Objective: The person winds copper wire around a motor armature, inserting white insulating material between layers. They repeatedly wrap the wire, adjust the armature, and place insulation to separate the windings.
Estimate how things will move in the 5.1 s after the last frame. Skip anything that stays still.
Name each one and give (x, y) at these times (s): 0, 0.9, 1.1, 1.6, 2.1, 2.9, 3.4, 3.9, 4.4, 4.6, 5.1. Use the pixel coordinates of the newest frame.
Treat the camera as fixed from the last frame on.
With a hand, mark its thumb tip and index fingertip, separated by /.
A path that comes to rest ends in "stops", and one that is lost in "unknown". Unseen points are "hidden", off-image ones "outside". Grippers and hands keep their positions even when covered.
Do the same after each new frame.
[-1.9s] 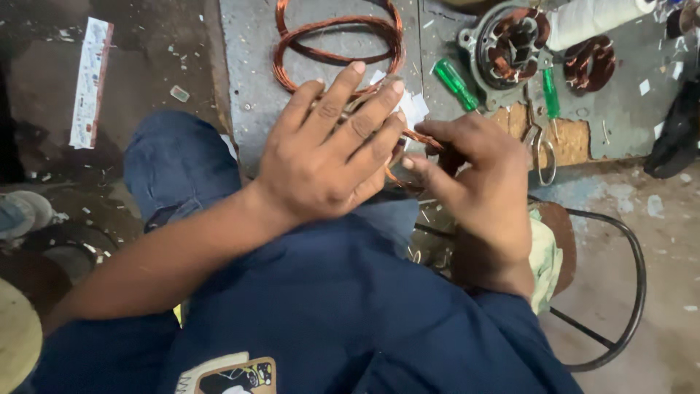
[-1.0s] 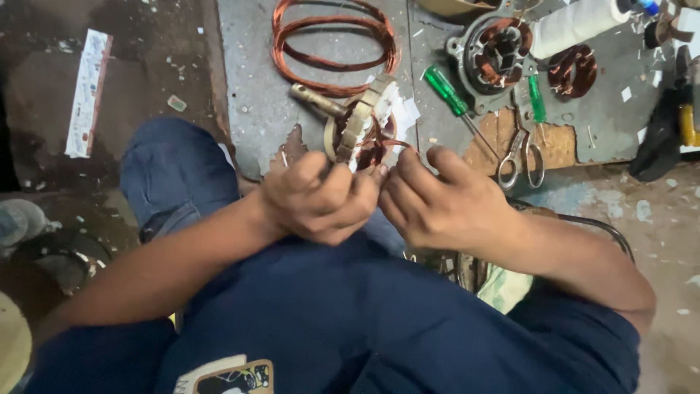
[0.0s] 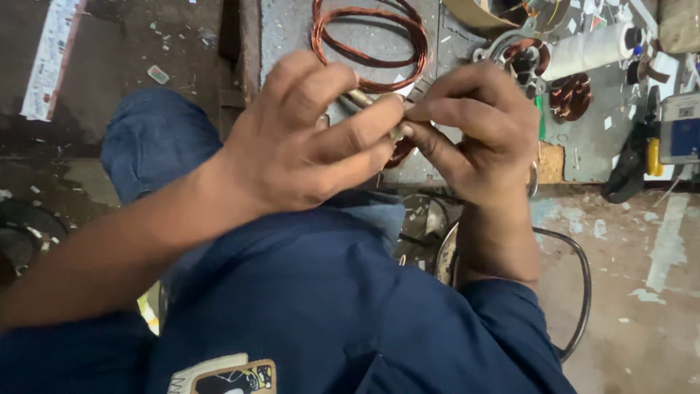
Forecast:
slotted metal motor armature with shaft: (394, 129) (392, 128) (396, 132) (394, 142) (403, 127) (393, 111) (393, 107) (393, 107) (393, 107) (393, 107) (399, 105)
small white insulating paper piece: hidden hidden hidden hidden hidden hidden (410, 169) (407, 196) (403, 187) (398, 187) (417, 147)
left hand: (373, 148)/(375, 137) (344, 140)/(350, 124) (343, 141)/(351, 126) (362, 145)/(361, 133) (363, 147)/(375, 130) (347, 152)/(368, 131) (355, 162)/(365, 136) (393, 199)/(414, 187) (395, 195)/(399, 171) (396, 189)/(399, 171) (383, 161)/(380, 115)
right hand: (398, 124)/(417, 104) (390, 145)/(407, 140) (396, 147)/(416, 144) (404, 159)/(423, 150) (420, 156)/(433, 152) (459, 141)/(475, 125) (406, 182)/(412, 171) (405, 206)/(396, 185) (399, 199)/(406, 183) (395, 200)/(402, 179) (414, 154)/(430, 146)

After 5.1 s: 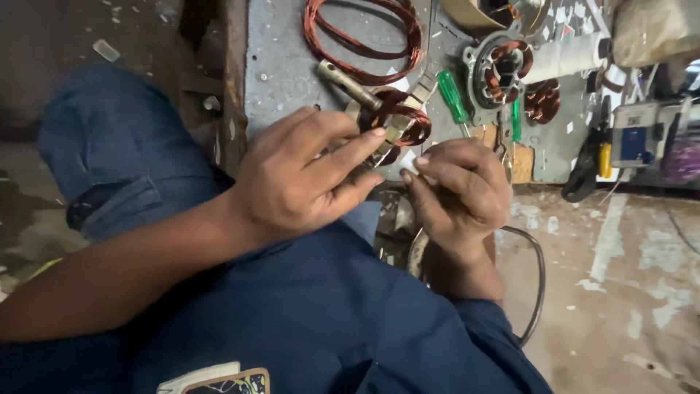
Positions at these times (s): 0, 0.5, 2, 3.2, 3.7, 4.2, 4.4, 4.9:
slotted metal motor armature with shaft: (396, 120) (398, 124) (396, 133) (405, 119) (411, 120) (398, 132) (404, 122) (402, 127)
small white insulating paper piece: (410, 162) (404, 148) hidden hidden hidden hidden hidden hidden
left hand: (378, 177)/(380, 132) (371, 171)/(377, 134) (372, 177)/(369, 148) (402, 147)/(411, 127) (396, 148)/(405, 125) (403, 134)/(414, 116) (399, 147)/(410, 120) (396, 152)/(412, 130)
right hand: (407, 169)/(425, 163) (409, 153)/(415, 145) (395, 161)/(423, 119) (428, 153)/(427, 165) (431, 171)/(454, 166) (349, 171)/(415, 83) (363, 182)/(428, 95) (415, 134)/(432, 119)

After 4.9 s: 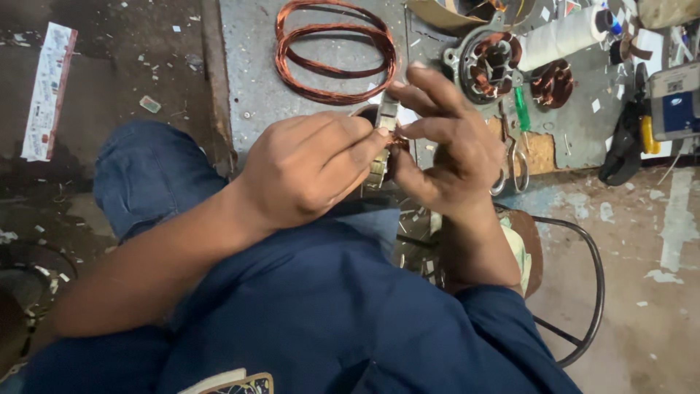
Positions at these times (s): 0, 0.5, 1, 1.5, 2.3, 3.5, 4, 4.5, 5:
slotted metal motor armature with shaft: (383, 134) (383, 138) (388, 145) (392, 138) (385, 141) (446, 150) (403, 123) (376, 132) (392, 124)
left hand: (375, 157)/(383, 135) (364, 139)/(369, 123) (361, 145)/(367, 134) (369, 161)/(369, 133) (359, 161)/(363, 134) (370, 100)/(373, 40) (370, 50)/(372, 43) (349, 142)/(353, 128) (334, 145)/(333, 123)
right hand: (396, 139)/(409, 122) (400, 138)/(407, 127) (406, 150)/(413, 140) (396, 162)/(414, 137) (398, 151)/(404, 150) (423, 138)/(433, 96) (378, 101)/(390, 59) (385, 145)/(391, 125) (405, 176)/(422, 134)

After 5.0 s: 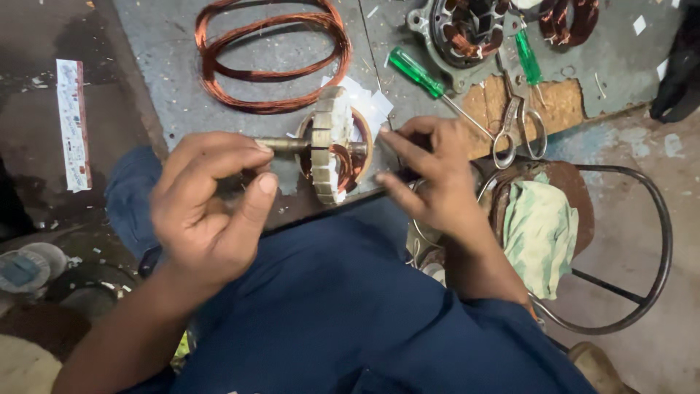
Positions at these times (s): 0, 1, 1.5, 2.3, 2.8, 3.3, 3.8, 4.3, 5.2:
slotted metal motor armature with shaft: (330, 146) (330, 146) (323, 135) (318, 134) (318, 134) (319, 135) (319, 135) (327, 137) (334, 140)
large copper wire coil: (276, 62) (276, 62) (276, 62) (276, 62) (276, 62) (276, 62) (276, 62) (276, 62) (292, 63)
small white insulating paper piece: hidden (363, 197) (354, 144) (356, 140) (367, 132) (354, 138) (339, 141) hidden hidden
left hand: (270, 173)/(260, 153) (345, 212)/(336, 192) (334, 193)/(304, 143) (332, 191)/(301, 142) (333, 192)/(302, 140) (334, 195)/(305, 141) (332, 193)/(304, 144) (333, 196)/(301, 140) (258, 37)/(240, 33)
right hand: (380, 177)/(388, 130) (372, 198)/(369, 174) (358, 149)/(364, 132) (362, 148)/(367, 134) (377, 131)/(371, 119) (361, 143)/(365, 132) (344, 153)/(349, 139) (372, 151)/(351, 137) (330, 206)/(345, 82)

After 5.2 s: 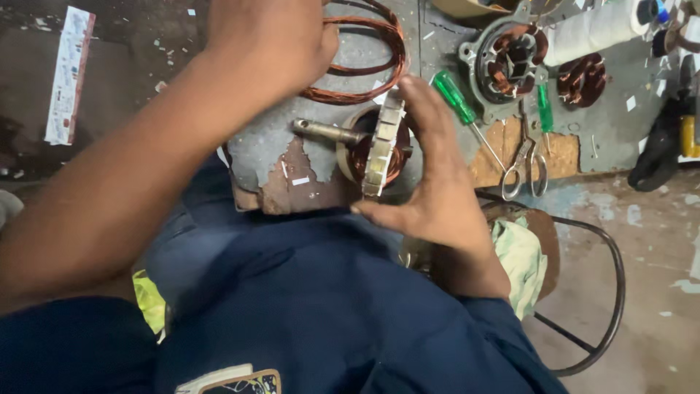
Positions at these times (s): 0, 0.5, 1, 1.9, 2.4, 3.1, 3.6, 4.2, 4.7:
large copper wire coil: (348, 59) (352, 45) (369, 24) (372, 5) (359, 16) (367, 49) (366, 47) (406, 60) (406, 41)
left hand: (322, 26)/(306, 18) (344, 17)/(338, 6) (363, 8)/outside outside/(298, 17) (288, 32)/(280, 46) (330, 113)/(328, 89) (331, 101)/(316, 91) (353, 110)/(343, 91) (345, 83)/(312, 61)
right hand: (360, 203)/(411, 88) (368, 190)/(396, 91) (397, 34)/outside outside/(464, 17) (444, 0)/(438, 2) (414, 92)/(452, 82) (425, 88)/(442, 77) (443, 85)/(477, 75) (486, 59)/(525, 55)

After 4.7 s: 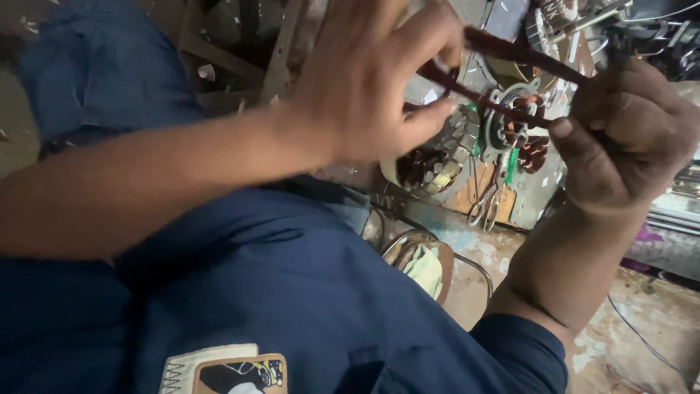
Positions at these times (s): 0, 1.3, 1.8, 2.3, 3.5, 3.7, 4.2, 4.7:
slotted metal motor armature with shaft: (443, 151) (471, 157) (468, 160) (467, 164) (486, 150) (480, 151) (467, 154) (467, 154)
large copper wire coil: (509, 82) (579, 98) (575, 112) (573, 119) (524, 77) (509, 104) (498, 122) (489, 125)
left hand: (452, 94)/(435, 60) (443, 177)/(422, 168) (407, 150)/(414, 146) (454, 181)/(446, 177) (435, 162)/(466, 140) (439, 130)/(452, 106) (420, 138)/(435, 122) (425, 148)/(433, 137)
right hand: (563, 126)/(584, 135) (515, 200)/(548, 172) (510, 202)/(538, 176) (538, 184)/(537, 179) (492, 143)/(540, 114) (571, 109)/(555, 115) (581, 123)/(561, 150) (464, 163)/(486, 153)

